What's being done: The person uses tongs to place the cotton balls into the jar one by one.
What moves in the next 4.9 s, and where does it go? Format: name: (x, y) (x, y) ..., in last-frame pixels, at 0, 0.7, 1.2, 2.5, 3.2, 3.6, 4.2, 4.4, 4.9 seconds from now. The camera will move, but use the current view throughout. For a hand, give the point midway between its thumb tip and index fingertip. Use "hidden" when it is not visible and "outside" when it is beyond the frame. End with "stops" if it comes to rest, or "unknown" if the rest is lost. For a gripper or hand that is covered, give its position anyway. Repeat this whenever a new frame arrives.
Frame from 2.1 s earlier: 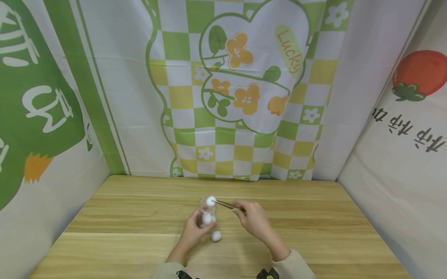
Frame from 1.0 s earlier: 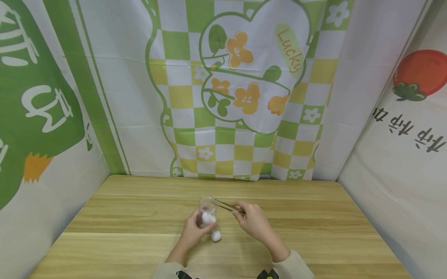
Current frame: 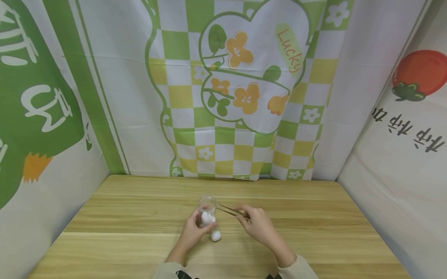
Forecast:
metal tongs: (233, 212) (235, 219) (235, 222) (232, 234) (230, 236) (229, 237) (231, 234) (232, 234) (236, 228)
right hand: (229, 211) (230, 219) (231, 222) (229, 233) (227, 235) (226, 236) (228, 235) (229, 234) (232, 227)

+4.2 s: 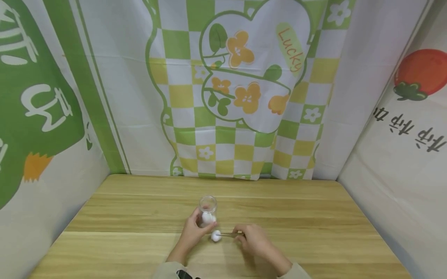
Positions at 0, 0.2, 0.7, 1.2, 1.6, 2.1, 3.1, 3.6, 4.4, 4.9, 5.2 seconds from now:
clear glass jar: (208, 211) (208, 211) (208, 211) (209, 212) (209, 212) (216, 214) (224, 217) stops
metal tongs: (231, 234) (233, 234) (236, 228) (242, 217) (243, 209) (246, 205) (246, 209) (247, 213) (252, 208) stops
white cotton ball: (216, 236) (217, 234) (219, 227) (222, 213) (225, 203) (229, 199) (228, 203) (229, 209) hidden hidden hidden
left hand: (207, 212) (208, 213) (207, 213) (207, 213) (208, 213) (215, 216) (223, 218) stops
right hand: (228, 234) (229, 234) (233, 227) (237, 217) (239, 210) (242, 208) (243, 210) (243, 212) (248, 209) (248, 203) (246, 206)

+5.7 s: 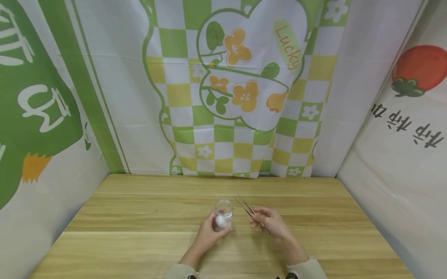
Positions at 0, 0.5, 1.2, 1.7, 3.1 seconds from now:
metal tongs: (251, 214) (250, 219) (251, 231) (253, 242) (252, 237)
right hand: (245, 211) (245, 218) (243, 226) (243, 230) (245, 233)

